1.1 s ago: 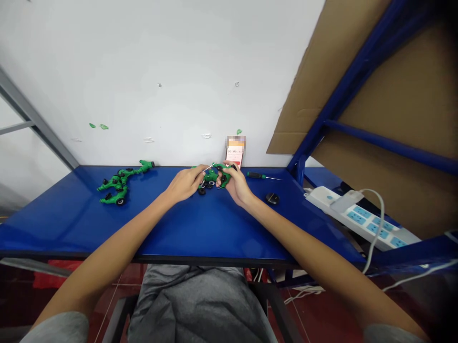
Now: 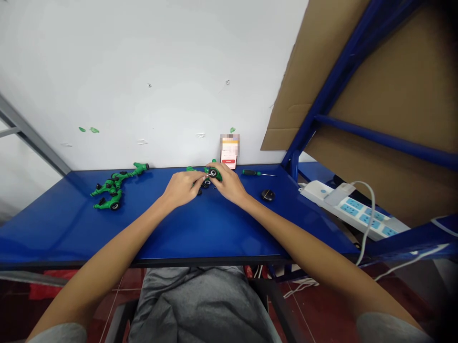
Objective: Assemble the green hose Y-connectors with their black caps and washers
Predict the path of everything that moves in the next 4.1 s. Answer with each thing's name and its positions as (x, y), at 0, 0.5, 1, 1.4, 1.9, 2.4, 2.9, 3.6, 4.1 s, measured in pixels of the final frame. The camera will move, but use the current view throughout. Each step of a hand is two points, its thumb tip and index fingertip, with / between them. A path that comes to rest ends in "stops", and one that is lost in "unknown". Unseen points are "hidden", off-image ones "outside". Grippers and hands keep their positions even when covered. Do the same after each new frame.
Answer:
left hand: (203, 178)/(209, 178) (203, 178)/(209, 179) (202, 179)/(205, 183) (201, 180)/(203, 185) (201, 180)/(205, 185) stops
right hand: (212, 177)/(205, 168) (211, 177)/(206, 169) (210, 178)/(204, 170) (210, 181)/(205, 176) (210, 182)/(205, 179) (210, 184)/(204, 181) (211, 181)/(205, 177) stops

